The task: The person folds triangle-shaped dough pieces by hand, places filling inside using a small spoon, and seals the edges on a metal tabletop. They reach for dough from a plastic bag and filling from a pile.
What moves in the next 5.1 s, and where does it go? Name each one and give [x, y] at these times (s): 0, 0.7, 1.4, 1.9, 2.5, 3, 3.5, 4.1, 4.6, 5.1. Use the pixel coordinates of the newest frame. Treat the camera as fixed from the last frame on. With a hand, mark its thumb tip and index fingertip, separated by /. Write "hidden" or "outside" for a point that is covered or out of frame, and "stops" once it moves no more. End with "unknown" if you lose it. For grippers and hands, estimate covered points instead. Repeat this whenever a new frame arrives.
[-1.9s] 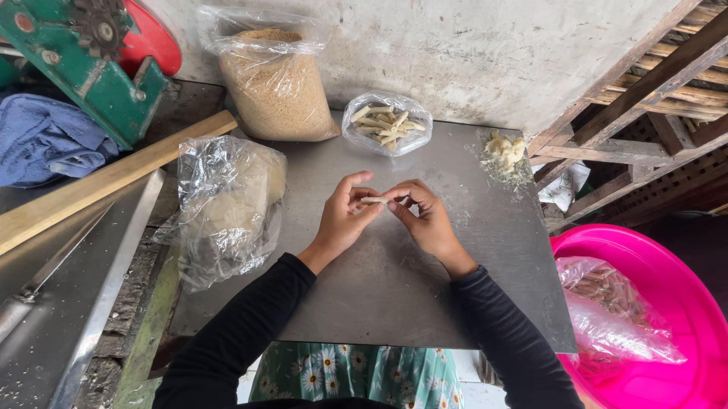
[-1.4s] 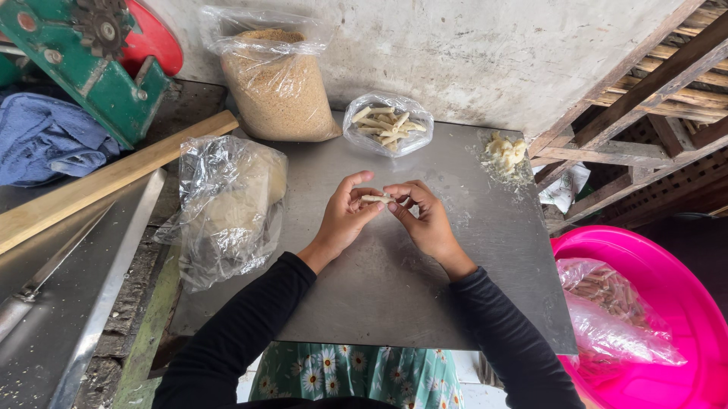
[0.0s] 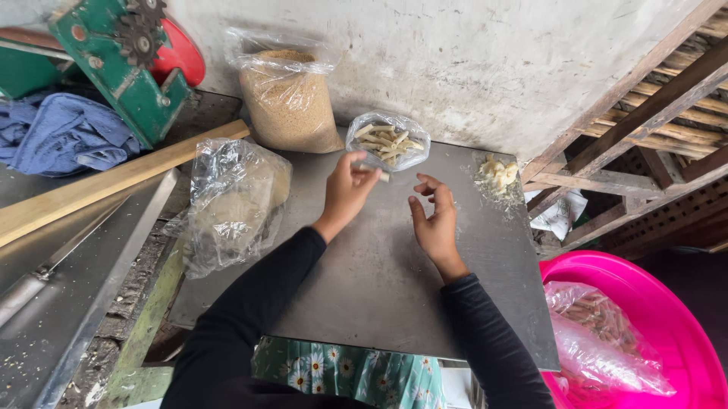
clear plastic bag of dough wrappers: [237, 204] [237, 197] [256, 223] [248, 215] [217, 219] [207, 215] [244, 211] [245, 200] [211, 206] [249, 195]
stack of triangular dough wrappers: hidden hidden hidden hidden hidden hidden [384, 255] [423, 277] [403, 242] [437, 239]
left hand: [378, 173]/[366, 156] [218, 196]/[150, 185] [361, 266]/[332, 236] [319, 245]/[316, 222] [319, 241]/[317, 213] [313, 237]/[312, 208] [302, 271]/[315, 217] [313, 200]/[303, 177] [293, 200]/[292, 175] [240, 163]/[223, 150]
right hand: [411, 198]/[419, 177] [452, 207]/[452, 173] [442, 202]/[447, 175] [355, 257]/[336, 249] [241, 248]/[214, 210] [235, 216]/[227, 195] [400, 250]/[401, 224] [439, 275]/[447, 250] [420, 237]/[427, 216] [446, 235]/[455, 214]

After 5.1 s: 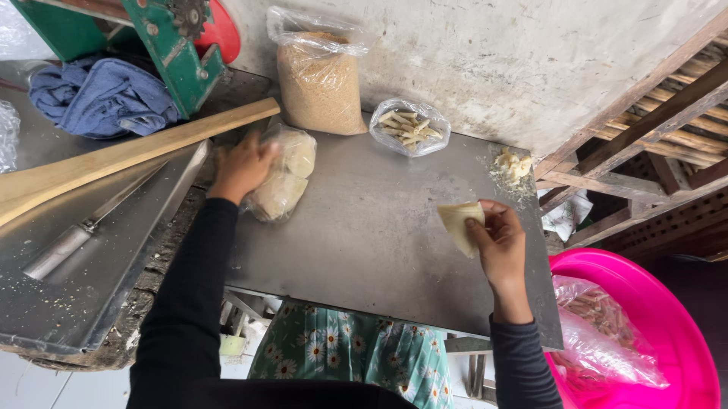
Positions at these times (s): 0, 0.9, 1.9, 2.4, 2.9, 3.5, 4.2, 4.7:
clear plastic bag of dough wrappers: [280, 173] [262, 172] stops
stack of triangular dough wrappers: [461, 224] [391, 178] [357, 185] [344, 189] stops
single thin dough wrapper: hidden hidden [409, 198] [410, 213] stops
left hand: [275, 141]/[258, 127] [376, 168]/[389, 167] [353, 175]/[350, 165] [401, 223]/[391, 196] stops
right hand: [469, 221]/[479, 202] [409, 189]/[424, 160] [422, 203]/[415, 184] [433, 208]/[413, 192] [430, 209]/[409, 194] [436, 205]/[410, 190] [532, 200]/[526, 178] [527, 200]/[516, 182]

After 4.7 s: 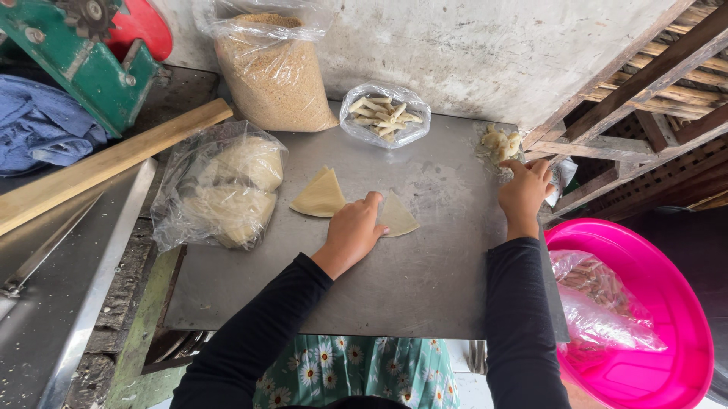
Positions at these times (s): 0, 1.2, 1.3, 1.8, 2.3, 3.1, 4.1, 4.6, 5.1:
small clear plastic spoon: hidden hidden hidden [301, 18] [295, 17] [293, 10] [302, 8] [402, 110] [422, 215]
right hand: [514, 184]/[501, 166] [433, 205]/[410, 205] [436, 194]/[414, 185] [319, 24]/[317, 1] [318, 5]/[314, 5] [311, 3]/[316, 1] [340, 12]/[341, 6] [430, 106]/[429, 100] [449, 212]/[446, 206]

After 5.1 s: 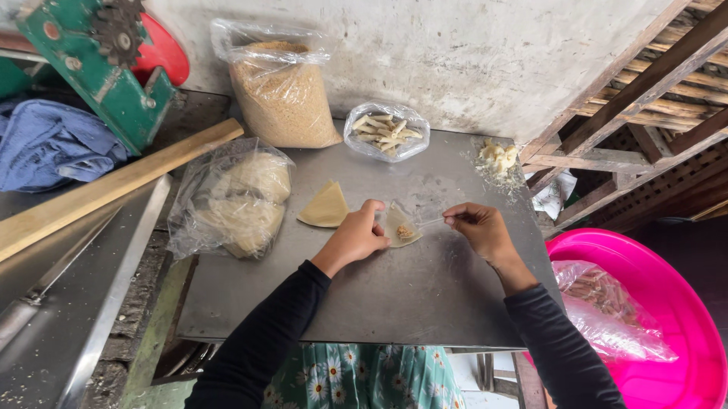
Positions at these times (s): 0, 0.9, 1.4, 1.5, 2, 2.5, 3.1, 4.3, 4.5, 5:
small clear plastic spoon: [423, 224] [426, 224] [425, 169] [409, 130] [308, 45] hidden hidden hidden hidden hidden
left hand: [388, 241]/[380, 207] [386, 228]/[383, 205] [385, 232]/[384, 203] [385, 234]/[384, 202] [392, 235]/[384, 201] [397, 229]/[388, 197] [400, 232]/[390, 199] [402, 232]/[409, 210] [400, 230]/[401, 209] [396, 222]/[387, 201]
right hand: [449, 220]/[446, 215] [456, 222]/[449, 217] [459, 173]/[456, 165] [449, 142]/[444, 133] [323, 41]/[326, 33] [427, 211]/[428, 206] [424, 227]/[423, 223] [406, 245]/[400, 230] [407, 241]/[402, 231] [403, 218]/[405, 215]

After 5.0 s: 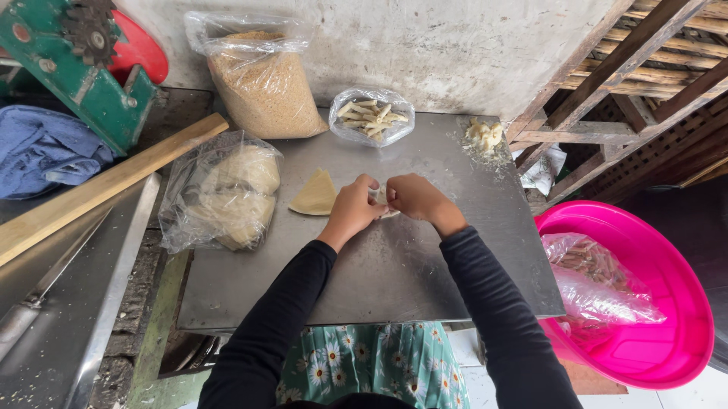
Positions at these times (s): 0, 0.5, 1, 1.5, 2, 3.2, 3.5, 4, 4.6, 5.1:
single thin dough wrapper: [384, 202] [386, 205] [380, 201] [387, 204] [382, 198] [376, 192] [377, 186] [372, 174] hidden hidden
left hand: [385, 207]/[375, 188] [387, 219]/[385, 195] [385, 206]/[369, 186] [381, 209]/[385, 193] [381, 198]/[378, 184] [374, 192]/[366, 176] [371, 179]/[364, 163] [366, 178]/[364, 164] [339, 152]/[334, 135] [302, 188]/[299, 174]
right hand: [391, 203]/[393, 200] [394, 212]/[393, 207] [389, 207]/[393, 204] [393, 213]/[392, 208] [385, 200]/[388, 198] [382, 192]/[387, 186] [380, 181]/[389, 181] [409, 161]/[412, 162] [412, 168]/[420, 169] [417, 186]/[396, 173]

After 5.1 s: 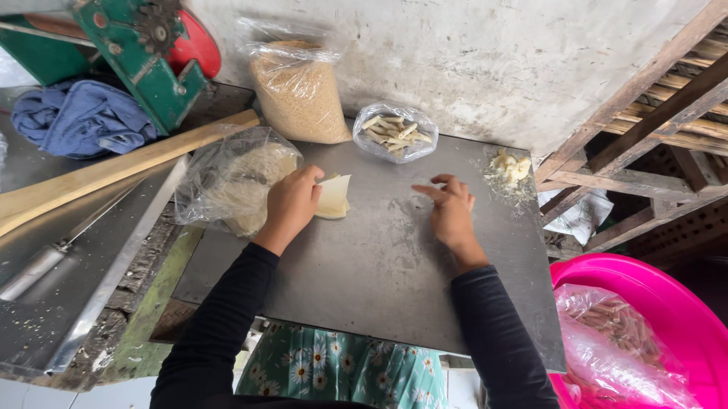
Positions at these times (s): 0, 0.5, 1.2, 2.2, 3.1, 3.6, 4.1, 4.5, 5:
single thin dough wrapper: [334, 191] [390, 172] [412, 216] [404, 213] stops
left hand: [322, 187]/[321, 174] [376, 165]/[379, 160] [407, 205]/[407, 197] [391, 207]/[388, 189] [390, 211]/[387, 193] [389, 211]/[386, 192] [386, 212]/[382, 195] [388, 219]/[377, 201] [383, 220]/[378, 205]
right hand: [437, 204]/[417, 188] [420, 219]/[391, 205] [533, 206]/[529, 180] [430, 207]/[408, 195] [428, 210]/[403, 196] [428, 201]/[409, 189] [441, 213]/[418, 204] [405, 126]/[399, 111] [335, 55]/[332, 50]

